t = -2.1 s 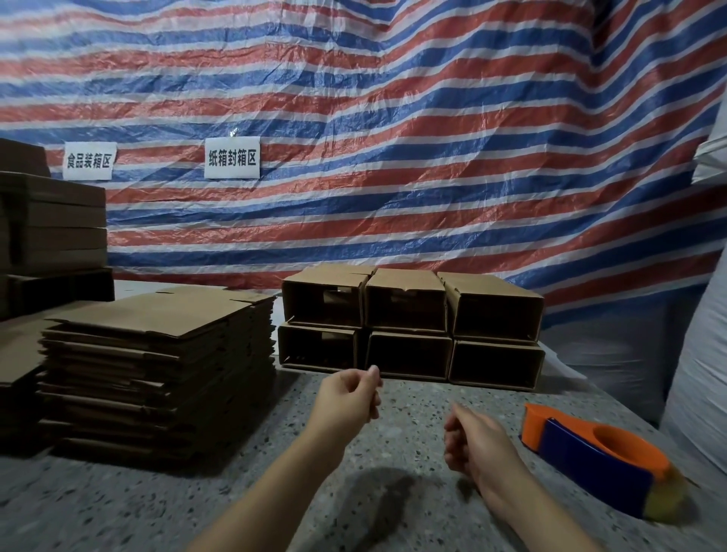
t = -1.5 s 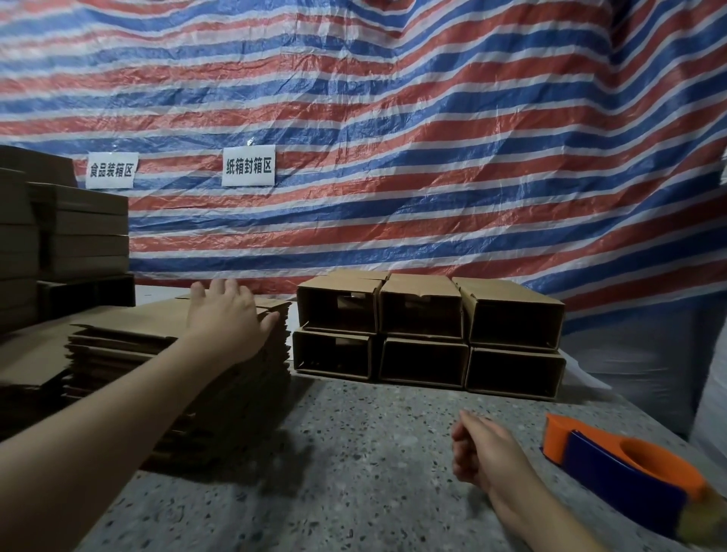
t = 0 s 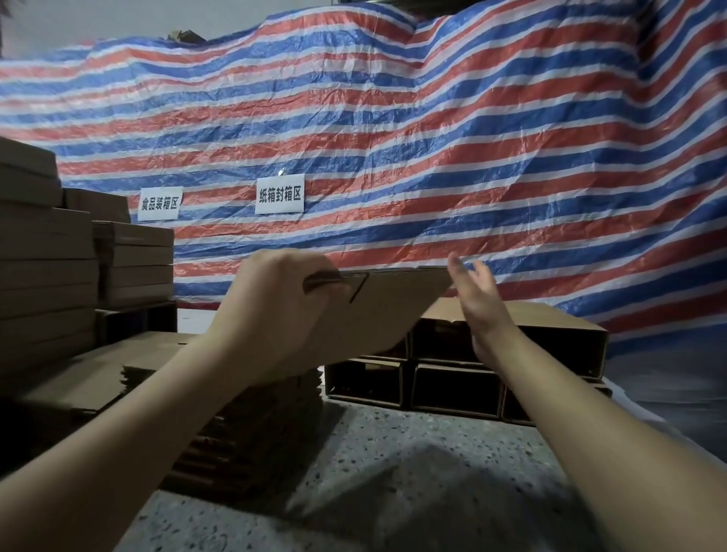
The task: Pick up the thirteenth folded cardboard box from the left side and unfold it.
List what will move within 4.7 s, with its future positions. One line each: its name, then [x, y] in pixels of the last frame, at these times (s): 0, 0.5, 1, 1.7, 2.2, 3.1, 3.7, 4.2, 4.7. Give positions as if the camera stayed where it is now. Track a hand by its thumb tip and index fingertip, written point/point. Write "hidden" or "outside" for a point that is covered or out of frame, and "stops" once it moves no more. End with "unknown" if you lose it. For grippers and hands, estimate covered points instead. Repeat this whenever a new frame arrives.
brown cardboard box: [352, 316] [460, 367] [485, 419] [487, 428] [488, 423] [490, 430] hidden hidden [502, 437]
left hand: [340, 284]/[342, 278] [397, 274]/[374, 280] [422, 336]/[412, 347] [420, 331]/[404, 347] [421, 327]/[397, 331] [416, 342]/[441, 359] unknown
right hand: [449, 250]/[465, 255] [540, 274]/[525, 298] [566, 342]/[540, 364] [573, 342]/[530, 351] [573, 339]/[533, 348] [543, 360]/[522, 380] unknown

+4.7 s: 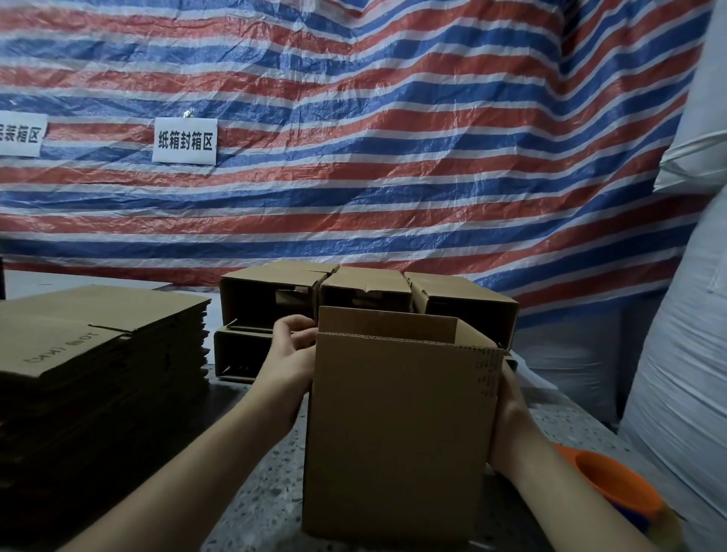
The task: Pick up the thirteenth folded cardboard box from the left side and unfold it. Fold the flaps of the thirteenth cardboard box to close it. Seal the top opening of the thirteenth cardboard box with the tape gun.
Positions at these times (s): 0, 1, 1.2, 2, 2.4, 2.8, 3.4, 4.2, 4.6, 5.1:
brown cardboard box: [401, 427] [392, 427] [392, 426] [394, 429] [394, 434] [395, 440] [396, 442] [397, 450] [395, 450] [394, 445]
orange and blue tape gun: [611, 489] [611, 489] [611, 489] [611, 489] [611, 489] [611, 489] [611, 489] [578, 497] [568, 476] [530, 269]
left hand: [339, 349]/[322, 323] [325, 348]/[350, 348] [340, 338]/[356, 344] [344, 354]/[325, 298] [349, 352]/[326, 292] [339, 345]/[352, 349] [442, 395]/[429, 348] [445, 397]/[429, 348] [440, 396]/[425, 351] [427, 369]/[410, 323]
right hand: [471, 357]/[447, 375] [445, 360]/[445, 382] [449, 356]/[449, 379] [446, 360]/[435, 330] [449, 360]/[449, 310] [455, 358]/[435, 356] [456, 356]/[436, 361] [524, 459]/[570, 465] [540, 474]/[576, 491] [539, 220]/[511, 264]

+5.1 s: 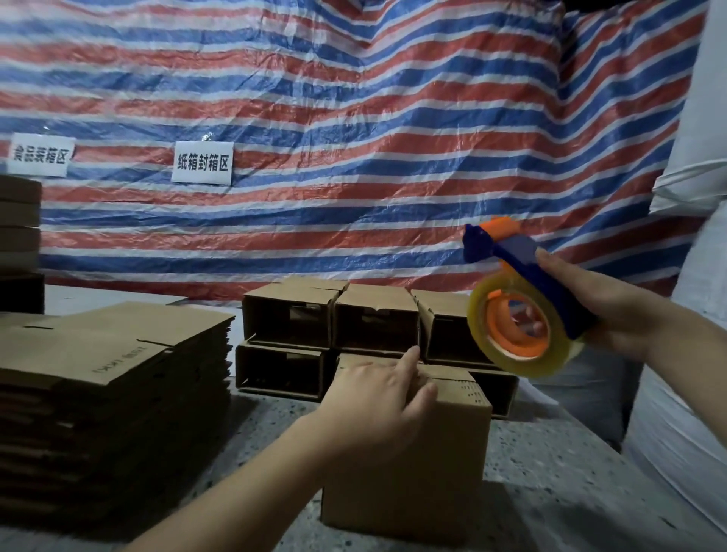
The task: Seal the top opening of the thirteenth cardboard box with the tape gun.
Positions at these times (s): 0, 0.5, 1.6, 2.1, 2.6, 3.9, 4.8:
orange and blue tape gun: [523, 298] [457, 322] [458, 321] [493, 337] [457, 331] [428, 335] [427, 335]
left hand: [435, 383]/[419, 342] [388, 325]/[405, 336] [387, 300]/[395, 309] unknown
right hand: [530, 256]/[508, 291] [449, 282]/[449, 310] [448, 282]/[445, 310] [467, 299]/[470, 313] [435, 298]/[447, 309] [398, 317]/[423, 330] [395, 317]/[418, 330]

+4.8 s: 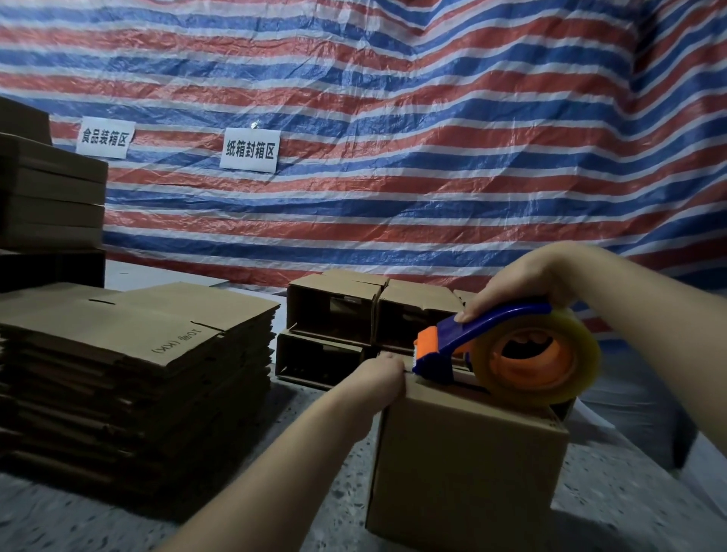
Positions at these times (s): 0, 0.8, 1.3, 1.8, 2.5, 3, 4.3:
orange and blue tape gun: [511, 349] [589, 369] [612, 362] [636, 379] [687, 404] [702, 405] outside
left hand: [392, 367]/[397, 372] [405, 337]/[397, 328] [491, 403]/[449, 364] [509, 406]/[466, 355] [545, 447]/[495, 391] [579, 445]/[526, 394] [582, 442]/[546, 393]
right hand: [459, 322]/[477, 337] [524, 344]/[547, 353] [544, 337]/[565, 348] [555, 351]/[585, 366] [611, 374]/[623, 386] [633, 372]/[628, 385] [599, 384]/[568, 446]

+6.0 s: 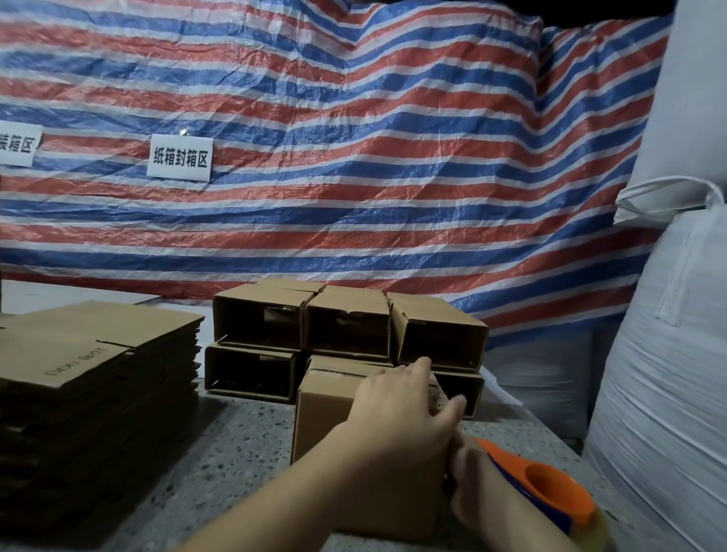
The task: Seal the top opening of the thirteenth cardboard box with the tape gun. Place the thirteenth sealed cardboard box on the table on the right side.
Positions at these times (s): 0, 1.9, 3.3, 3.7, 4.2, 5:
brown cardboard box: [369, 446] [357, 473] [293, 249] [294, 265] stops
left hand: [461, 389]/[430, 349] [267, 401]/[274, 415] [262, 222]/[266, 238] [267, 242]/[266, 257] [263, 209]/[256, 219] [280, 393]/[288, 398]
right hand: [436, 419]/[422, 423] [442, 438]/[426, 462] [328, 234]/[321, 249] [327, 248]/[323, 262] [344, 219]/[352, 235] [324, 355]/[300, 376]

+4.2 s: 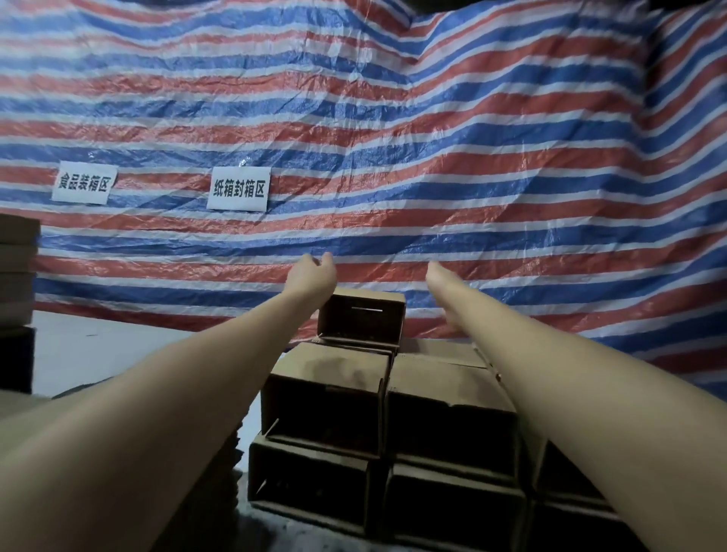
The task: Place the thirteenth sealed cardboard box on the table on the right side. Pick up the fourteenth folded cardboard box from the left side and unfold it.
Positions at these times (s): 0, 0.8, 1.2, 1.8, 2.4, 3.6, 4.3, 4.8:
brown cardboard box: [33, 465] [33, 465] [33, 465] [36, 463] [110, 428] outside outside outside
left hand: [328, 252]/[317, 262] outside outside outside outside [382, 479]/[389, 482] [382, 479]/[377, 508] [386, 494]/[397, 526]
right hand: [435, 261]/[442, 280] outside outside [361, 549]/[358, 501] [313, 428]/[362, 392] [726, 529]/[673, 523] [700, 551]/outside [699, 545]/outside

